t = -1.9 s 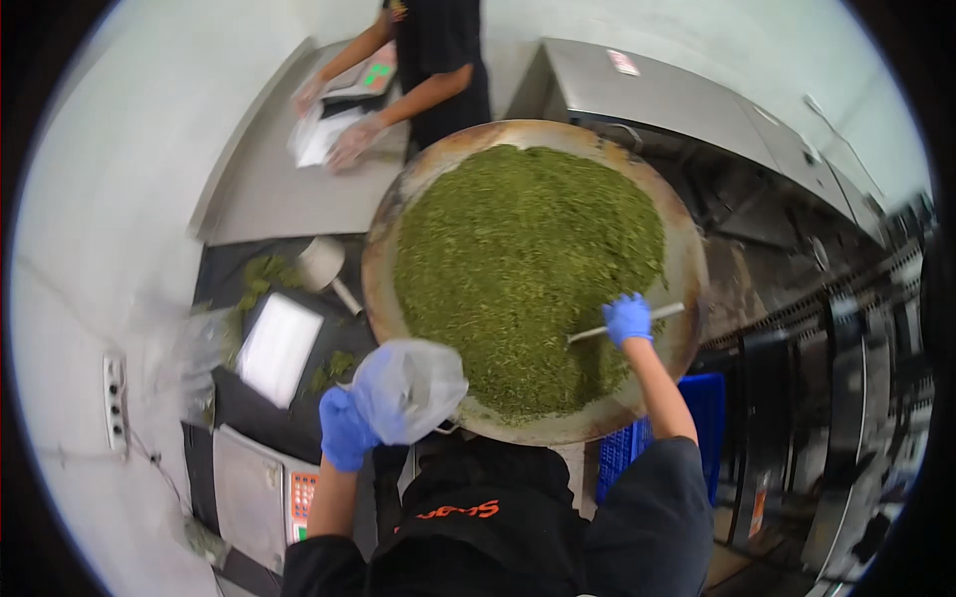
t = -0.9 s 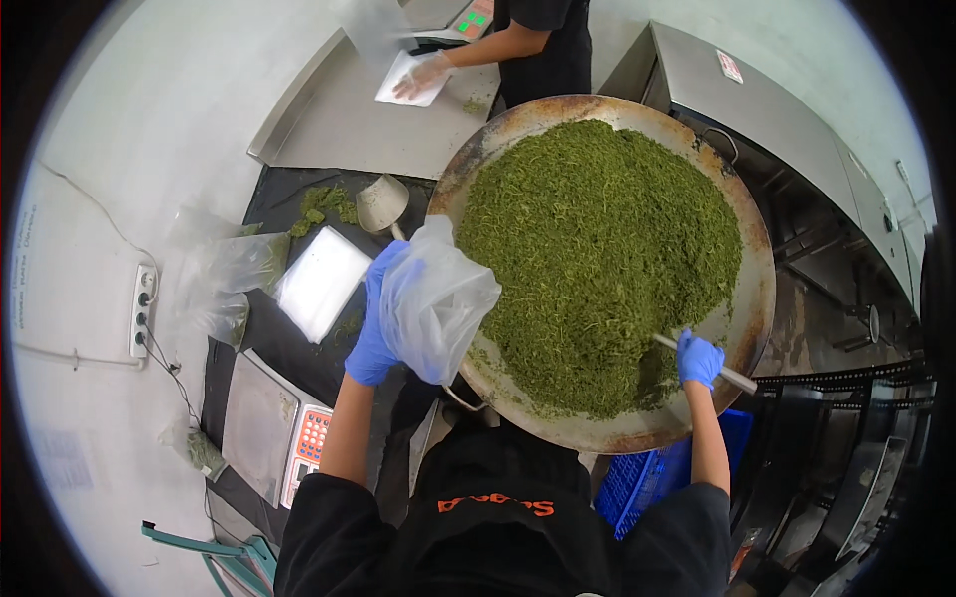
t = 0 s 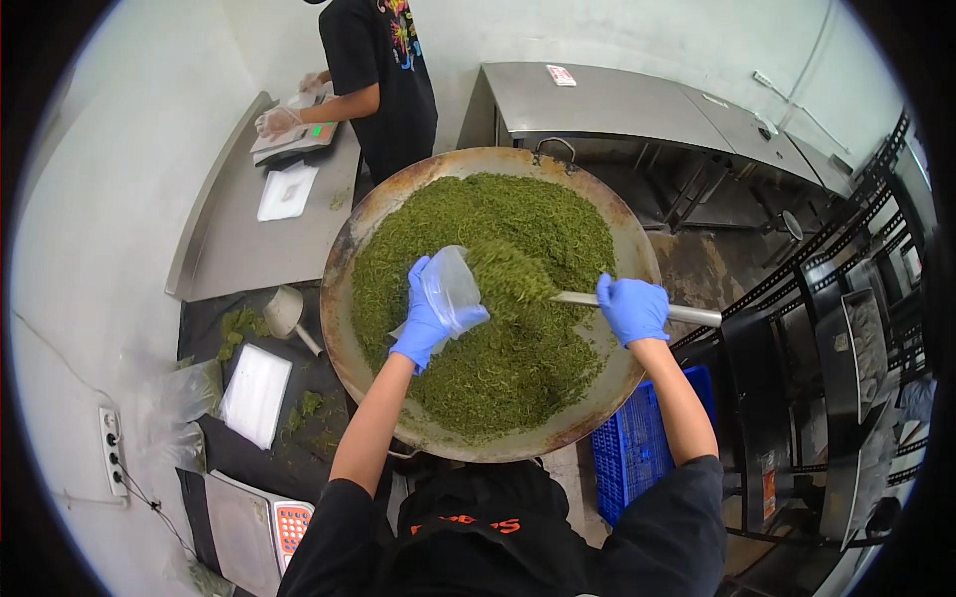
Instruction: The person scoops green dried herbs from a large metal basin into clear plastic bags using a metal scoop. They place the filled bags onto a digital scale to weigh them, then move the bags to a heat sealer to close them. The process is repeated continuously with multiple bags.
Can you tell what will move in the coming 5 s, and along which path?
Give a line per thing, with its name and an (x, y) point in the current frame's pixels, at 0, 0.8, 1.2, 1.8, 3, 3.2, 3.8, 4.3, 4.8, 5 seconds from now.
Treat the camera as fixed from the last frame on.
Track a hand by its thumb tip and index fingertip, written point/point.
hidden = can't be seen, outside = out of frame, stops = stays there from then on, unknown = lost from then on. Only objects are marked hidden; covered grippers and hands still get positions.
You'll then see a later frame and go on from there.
long-handled metal spatula scoop: (583, 298) (566, 242) (615, 211) (586, 291) (514, 230) (558, 201) (575, 277) (536, 208) (573, 321) (570, 331)
clear plastic bag: (448, 294) (494, 305) (469, 302) (416, 314) (469, 322) (450, 318) (415, 322) (442, 316) (443, 318) (427, 326)
left hand: (480, 313)/(443, 256) (500, 321)/(482, 251) (483, 309)/(462, 245) (436, 322)/(403, 258) (487, 324)/(453, 248) (473, 331)/(440, 259) (433, 333)/(404, 269) (470, 314)/(440, 252) (463, 335)/(431, 265) (446, 345)/(412, 271)
right hand: (604, 278)/(617, 306) (570, 207)/(581, 212) (643, 179)/(651, 186) (610, 269)/(623, 287) (524, 185)/(538, 182) (579, 155)/(594, 158) (592, 257)/(607, 271) (578, 168)/(589, 180) (585, 299)/(590, 301) (537, 298)/(547, 303)

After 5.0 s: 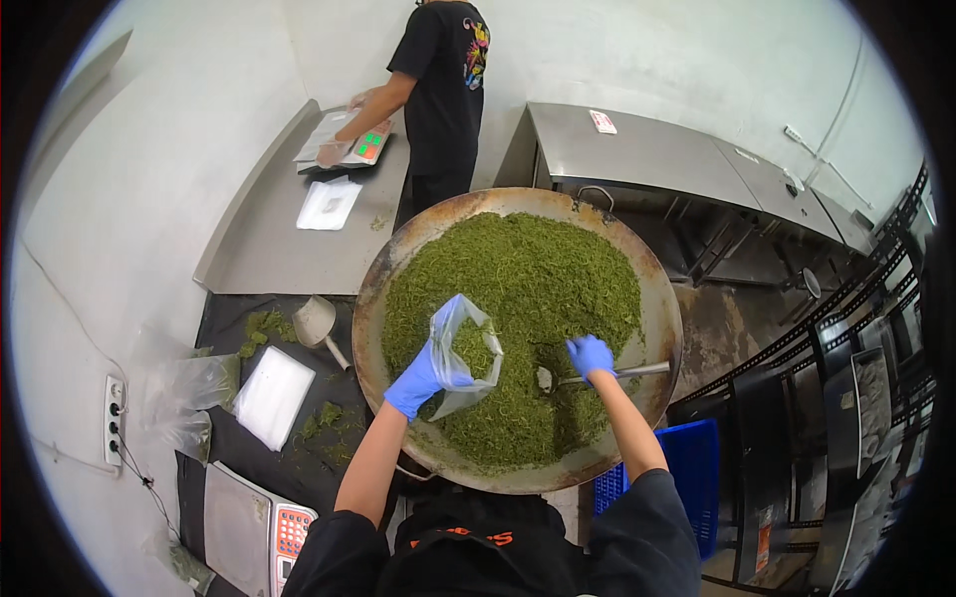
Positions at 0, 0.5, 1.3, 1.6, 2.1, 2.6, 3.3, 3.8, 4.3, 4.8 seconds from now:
clear plastic bag: (465, 355) (482, 328) (528, 292) (402, 314) (194, 492) (246, 521) stops
handful of green herbs: hidden hidden hidden hidden hidden hidden hidden hidden (498, 370) (504, 344)
left hand: (481, 376)/(458, 302) (474, 335)/(479, 286) (479, 251)/(479, 252) (366, 288)/(356, 295) (192, 496)/(205, 518) (285, 493)/(273, 500) (296, 548)/(266, 555) (269, 571)/(220, 560) (262, 596)/outside outside
right hand: (567, 341)/(576, 347) (528, 273)/(518, 290) (591, 246)/(590, 256) (486, 213)/(486, 211) (188, 428)/(183, 424) (246, 441)/(247, 429) (227, 452)/(251, 455) (228, 459)/(224, 435) (496, 384)/(497, 365) (515, 343)/(513, 336)

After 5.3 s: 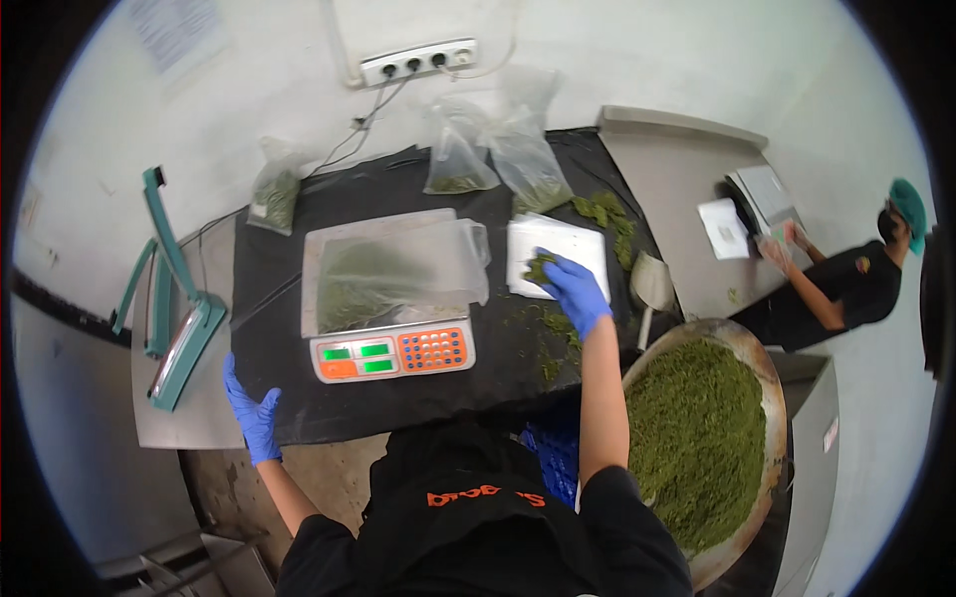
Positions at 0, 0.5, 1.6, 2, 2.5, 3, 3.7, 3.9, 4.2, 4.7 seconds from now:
clear plastic bag: (396, 275) (396, 275) (396, 275) (396, 275) (396, 275) (396, 275) (274, 221) (267, 214) (281, 209) (281, 209)
left hand: (282, 387)/(230, 357) (267, 413)/(216, 395) (289, 345)/(261, 318) (281, 358)/(251, 332) (277, 357)/(251, 336) (322, 324)/(293, 290) (202, 167)/(207, 173) (232, 161)/(229, 170) (479, 182)/(479, 178) (565, 256)/(562, 251)
right hand: (548, 264)/(539, 252) (604, 291)/(593, 279) (684, 375)/(682, 359) (488, 253)/(477, 242) (664, 439)/(675, 437) (659, 457)/(662, 453) (659, 531)/(661, 531) (643, 540)/(645, 539) (627, 561)/(632, 561) (622, 574)/(623, 583)

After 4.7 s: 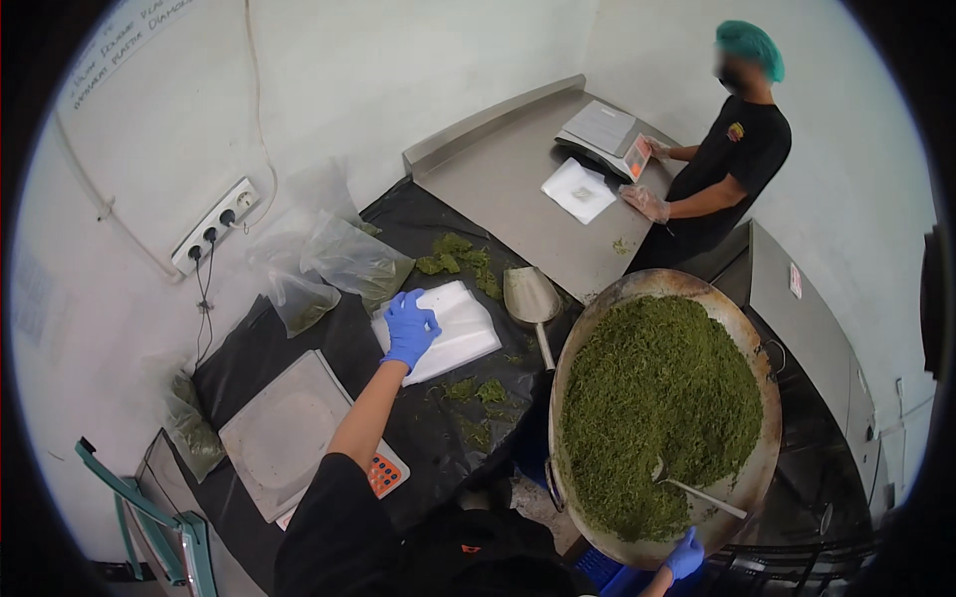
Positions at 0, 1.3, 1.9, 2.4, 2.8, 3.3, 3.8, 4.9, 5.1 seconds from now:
long-handled metal spatula scoop: (693, 491) (693, 491) (693, 491) (693, 491) (693, 491) (679, 496) (673, 484) (741, 449) (767, 430)
clear plastic bag: (439, 328) (463, 369) (457, 438) (563, 472) (607, 463) (600, 437) (552, 429) (679, 435) (674, 438)
left hand: (437, 325)/(431, 323) (448, 363)/(439, 361) (425, 400)/(430, 400) (506, 496)/(523, 482) (601, 511)/(602, 504) (585, 441)/(588, 417) (550, 435)/(541, 389) (688, 443)/(710, 409) (681, 450)/(704, 400)
right hand: (681, 538)/(688, 542) (497, 363)/(506, 353) (498, 459)/(494, 445) (632, 449)/(593, 439) (636, 466)/(621, 453) (682, 485)/(681, 494) (678, 472)/(673, 476) (750, 449)/(753, 452) (785, 418)/(787, 419)

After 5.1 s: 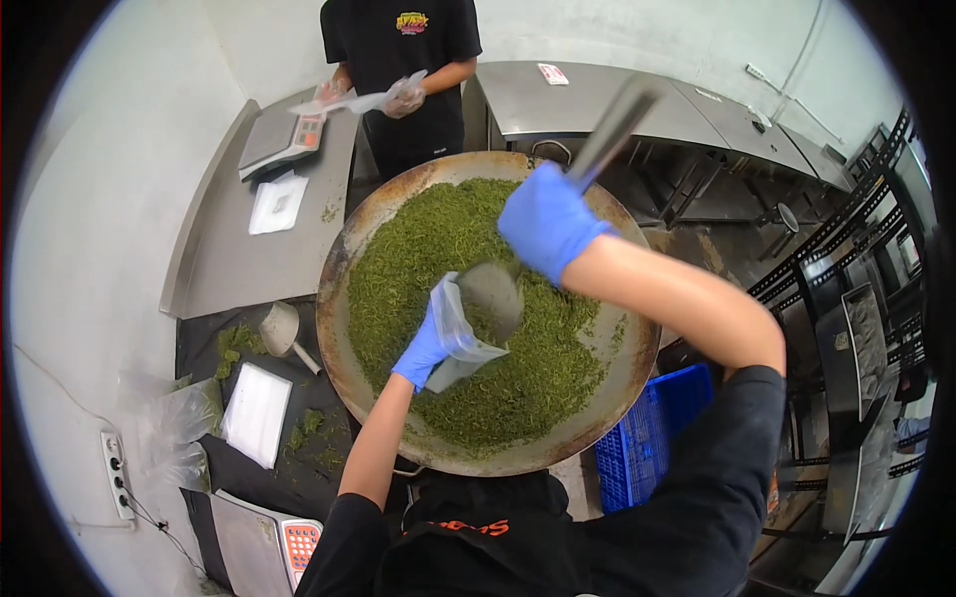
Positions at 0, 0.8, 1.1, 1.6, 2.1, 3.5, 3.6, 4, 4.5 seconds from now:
long-handled metal spatula scoop: (526, 251) (592, 344) (608, 291) (514, 248) (560, 235) (580, 249) (602, 250) (574, 352) (557, 367)
clear plastic bag: (460, 334) (398, 345) (426, 345) (462, 348) (465, 335) (434, 358) (429, 356) (412, 352) (444, 343)
left hand: (481, 336)/(456, 277) (416, 358)/(384, 294) (442, 352)/(412, 293) (471, 332)/(435, 276) (492, 341)/(454, 267) (467, 360)/(413, 287) (461, 368)/(409, 292) (442, 370)/(397, 294) (416, 338)/(416, 297)
right hand: (532, 221)/(539, 219) (600, 325)/(617, 337) (628, 267)/(646, 290) (508, 245)/(515, 242) (578, 191)/(588, 189) (605, 216)/(641, 238) (626, 217)/(655, 240) (566, 338)/(575, 340) (473, 275)/(464, 295)

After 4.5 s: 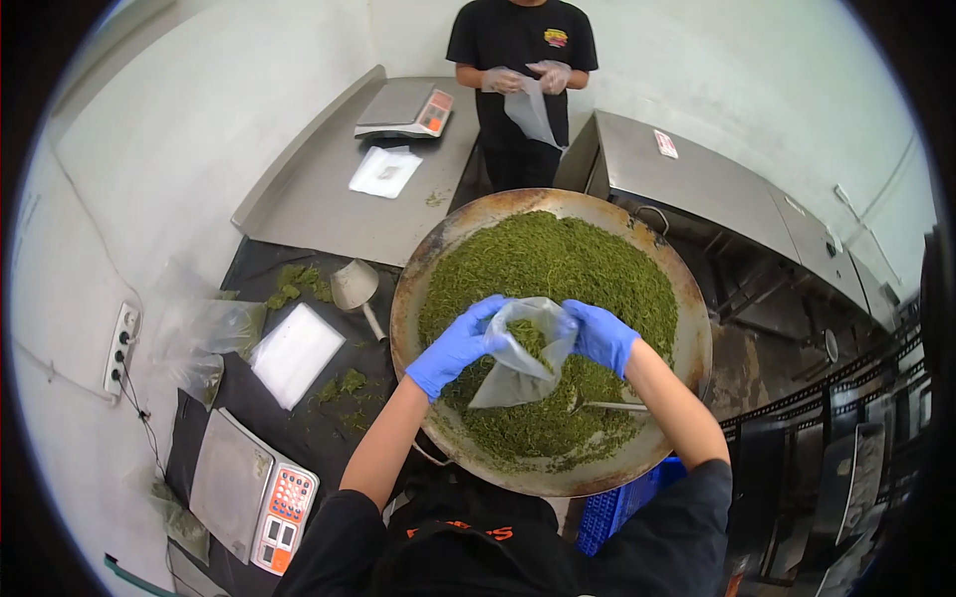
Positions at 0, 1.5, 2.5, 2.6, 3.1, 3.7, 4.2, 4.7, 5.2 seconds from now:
clear plastic bag: (524, 352) (175, 491) (236, 485) (218, 485) (234, 482) (220, 503) (220, 503) (220, 503) (186, 490)
left hand: (505, 339)/(511, 304) (182, 489)/(180, 494) (288, 531)/(267, 531) (251, 525)/(204, 525) (249, 525)/(201, 511) (252, 577)/(211, 590) (260, 586)/outside (231, 554)/(195, 556) (176, 520)/(169, 510)
right hand: (564, 303)/(551, 317) (167, 419)/(180, 409) (247, 404)/(246, 406) (242, 426)/(236, 424) (263, 463)/(251, 463) (330, 390)/(310, 387) (448, 345)/(461, 345) (299, 351)/(304, 341) (374, 398)/(367, 387)

